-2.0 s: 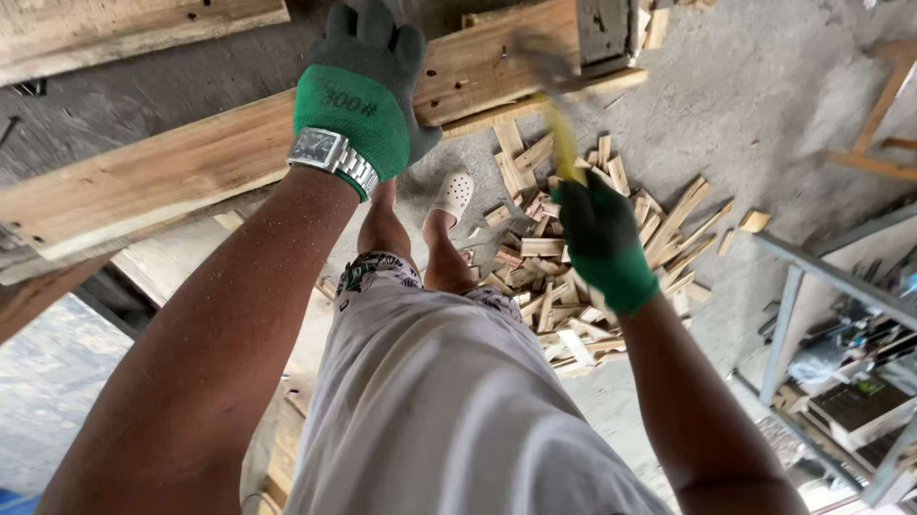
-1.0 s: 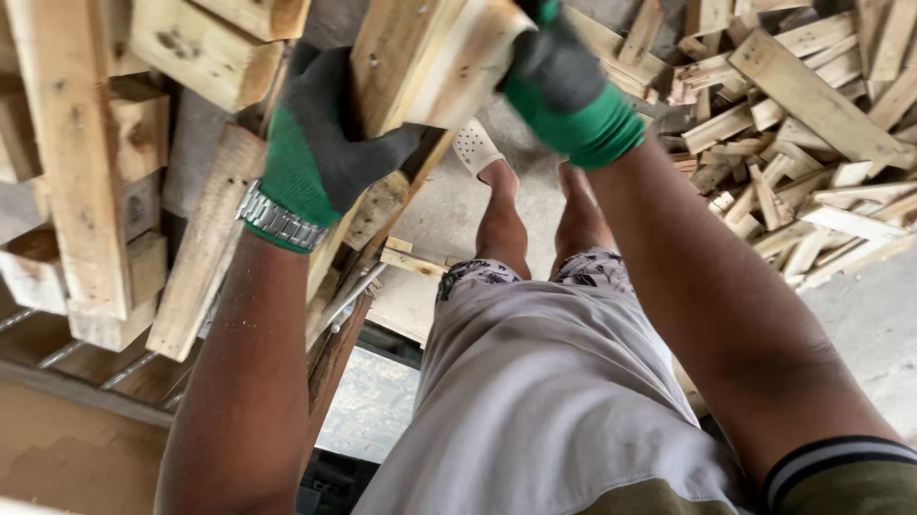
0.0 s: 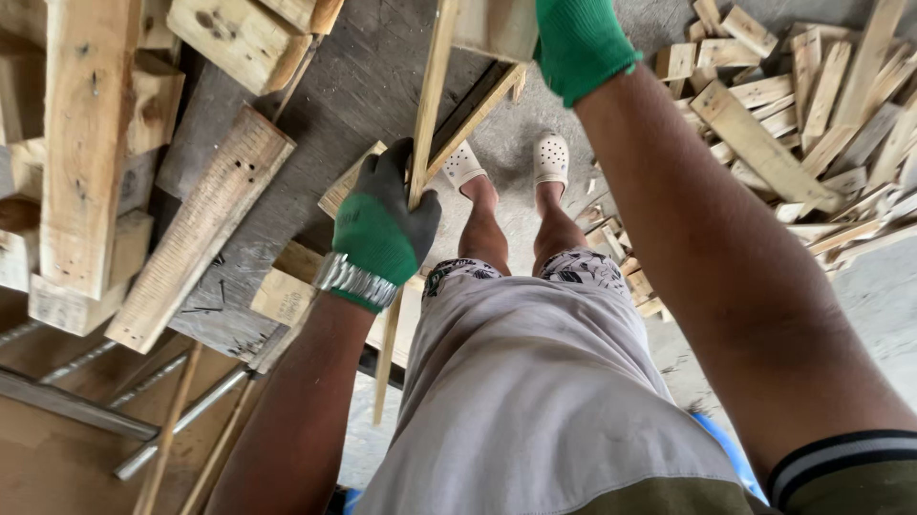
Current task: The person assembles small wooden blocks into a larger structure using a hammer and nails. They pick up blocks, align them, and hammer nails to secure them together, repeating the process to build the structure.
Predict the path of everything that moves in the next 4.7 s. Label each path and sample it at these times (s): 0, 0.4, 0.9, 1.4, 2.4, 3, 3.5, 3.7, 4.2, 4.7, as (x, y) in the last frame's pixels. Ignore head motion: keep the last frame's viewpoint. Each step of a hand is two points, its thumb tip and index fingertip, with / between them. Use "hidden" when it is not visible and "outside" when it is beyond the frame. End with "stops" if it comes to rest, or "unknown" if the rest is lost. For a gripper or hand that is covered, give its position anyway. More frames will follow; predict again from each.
yellow-handled claw hammer: hidden hidden outside outside hidden outside outside outside outside (707, 77)
long wooden plank with attached block: (417, 186) (455, 148) (474, 121) (464, 89) (496, 169) (510, 146) (511, 137) (508, 141) (465, 169) (388, 152)
left hand: (441, 191)/(412, 139) (461, 159)/(436, 136) (483, 140)/(461, 140) (477, 122)/(450, 117) (516, 179)/(504, 172) (528, 163)/(517, 156) (528, 158)/(521, 155) (529, 163)/(521, 156) (468, 215)/(453, 199) (402, 134)/(356, 120)

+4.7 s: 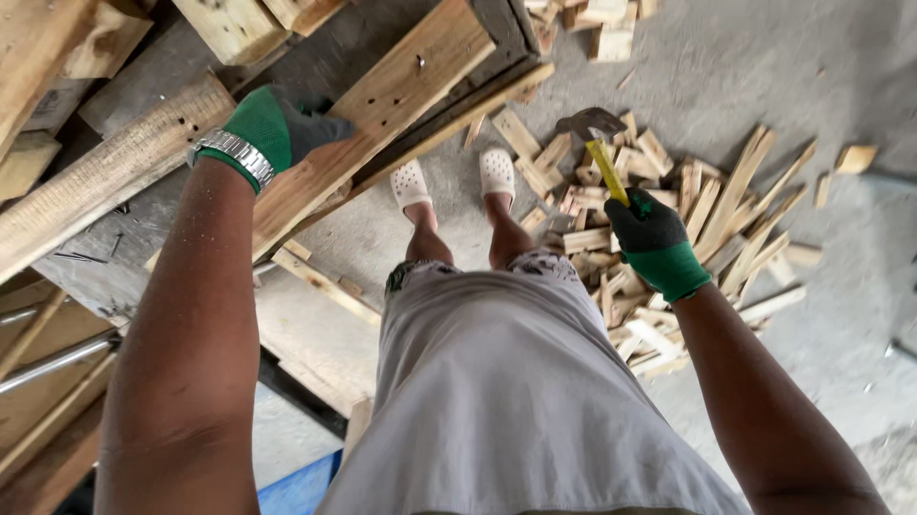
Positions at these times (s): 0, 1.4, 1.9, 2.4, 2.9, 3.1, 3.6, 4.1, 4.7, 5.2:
yellow-handled claw hammer: (606, 169) (537, 133) (504, 128) (514, 128) (622, 245) (621, 242) (612, 145) (347, 94) (316, 81) (259, 108)
long wooden plank with attached block: (337, 150) (328, 184) (332, 183) (327, 177) (339, 166) (325, 172) (304, 180) stops
left hand: (355, 138)/(314, 113) (463, 131)/(420, 57) (464, 134)/(422, 58) (463, 140)/(419, 63) (443, 134)/(405, 75) (437, 128)/(395, 57) (300, 272)/(298, 246) (212, 231)/(203, 212) (111, 213)/(86, 179) (43, 256)/(50, 251)
right hand: (608, 204)/(608, 210) (538, 162)/(537, 152) (532, 167)/(538, 156) (534, 160)/(542, 145) (622, 273)/(623, 269) (624, 272)/(625, 269) (623, 184)/(626, 173) (409, 79)/(397, 64) (354, 61)/(342, 43) (204, 234)/(185, 221)

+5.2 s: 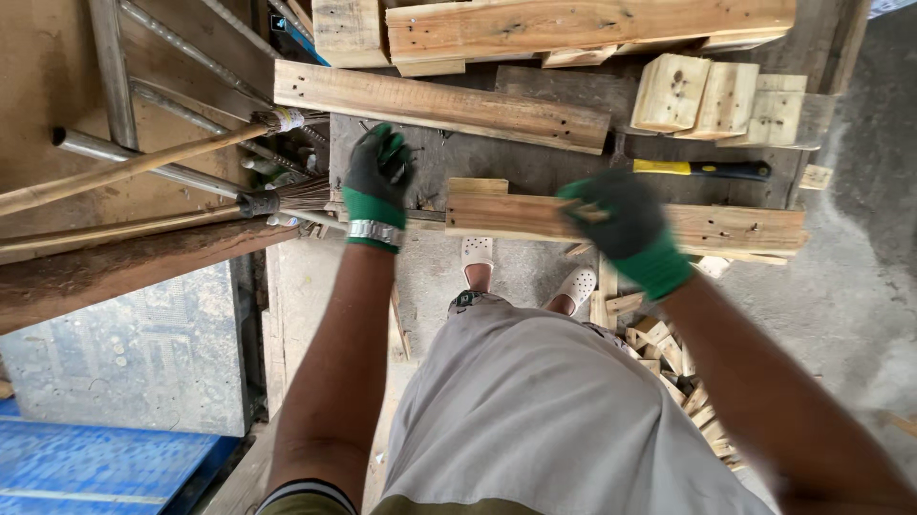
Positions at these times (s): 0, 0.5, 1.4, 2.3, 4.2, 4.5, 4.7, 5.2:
bunch of dark nails: (394, 148) (394, 148) (394, 148) (394, 148) hidden hidden (413, 146) (389, 173)
left hand: (377, 124)/(380, 124) (464, 65)/(472, 56) outside (470, 304)/(482, 294) unknown
right hand: (565, 207)/(569, 192) (469, 222)/(483, 186) outside (859, 27)/(879, 5) unknown

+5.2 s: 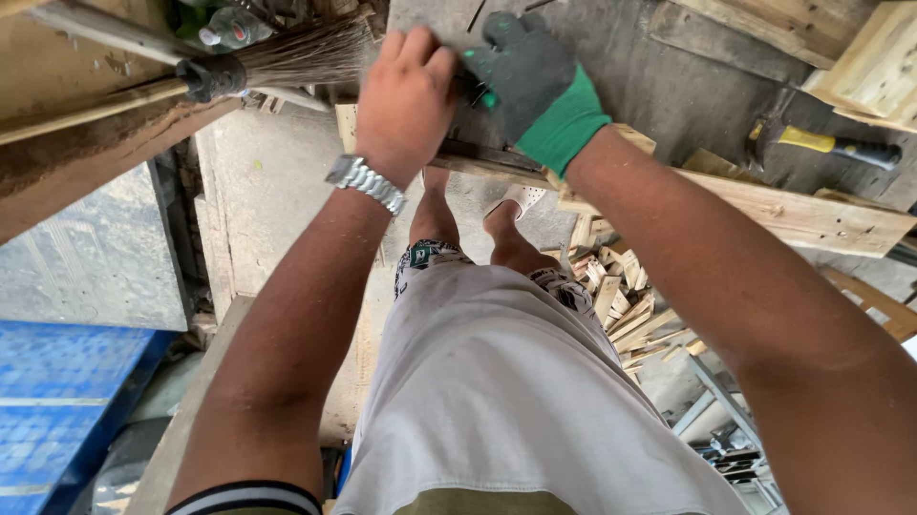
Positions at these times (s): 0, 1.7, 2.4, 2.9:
bunch of dark nails: (470, 83) (405, 103) (408, 130) (460, 122)
left hand: (446, 91)/(445, 64) (401, 51)/(438, 50) (409, 111)/(421, 86) (479, 62)/(492, 83)
right hand: (482, 81)/(461, 35) (545, 22)/(573, 18) (539, 27)/(532, 31) (498, 71)/(495, 59)

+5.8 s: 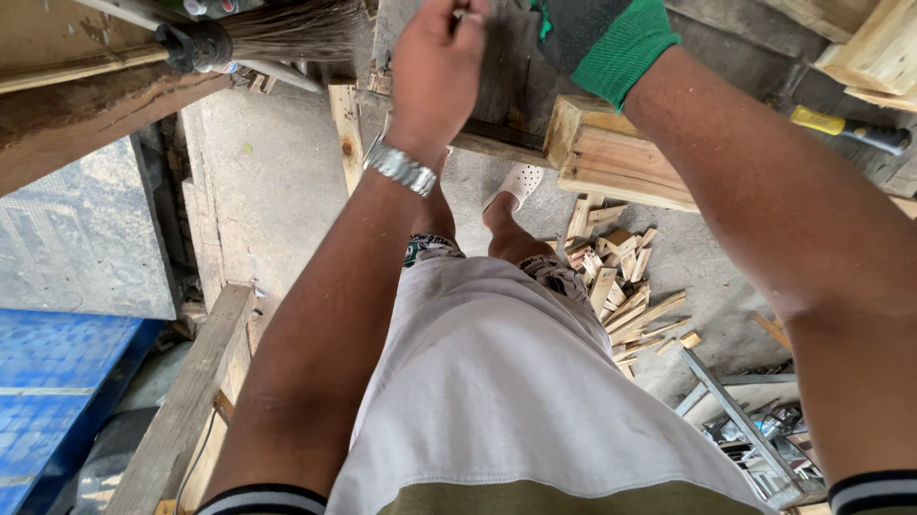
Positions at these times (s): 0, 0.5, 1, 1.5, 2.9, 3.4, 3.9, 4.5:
long wooden plank with attached block: (659, 175) (659, 175) (659, 175) (659, 175) hidden (792, 244) stops
square wooden block: (580, 123) (580, 123) (580, 123) (580, 123) hidden hidden (639, 143) (642, 134)
bunch of dark nails: (461, 14) (455, 42) (449, 69) (433, 132) (488, 129) hidden hidden hidden
left hand: (480, 15)/(481, 36) outside/(483, 29) (442, 13)/(459, 32) (430, 79)/(447, 68) (512, 153)/(505, 121) unknown

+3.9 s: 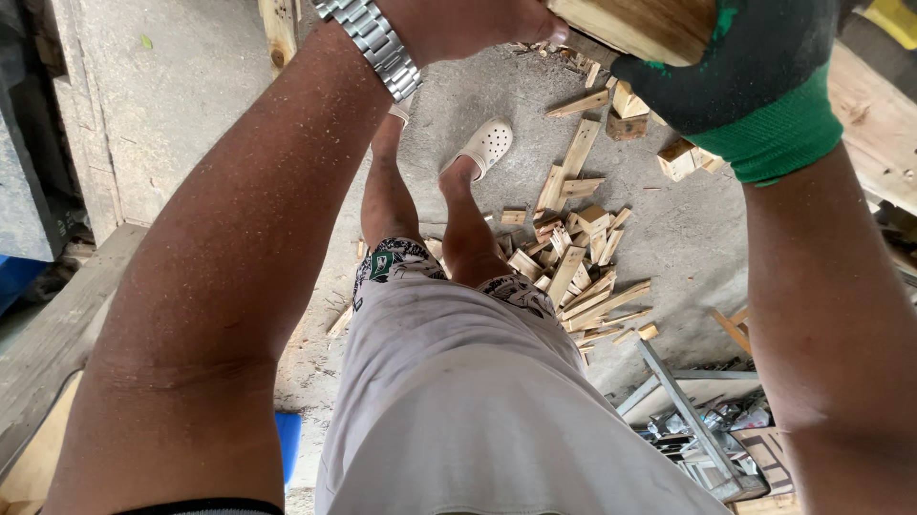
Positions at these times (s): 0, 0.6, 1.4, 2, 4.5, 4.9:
square wooden block: (638, 26) outside outside outside hidden hidden
left hand: (566, 24)/(542, 9) (574, 44)/outside (591, 53)/outside (593, 48)/outside unknown
right hand: (646, 81)/outside (645, 53)/outside (634, 46)/outside (636, 59)/outside unknown

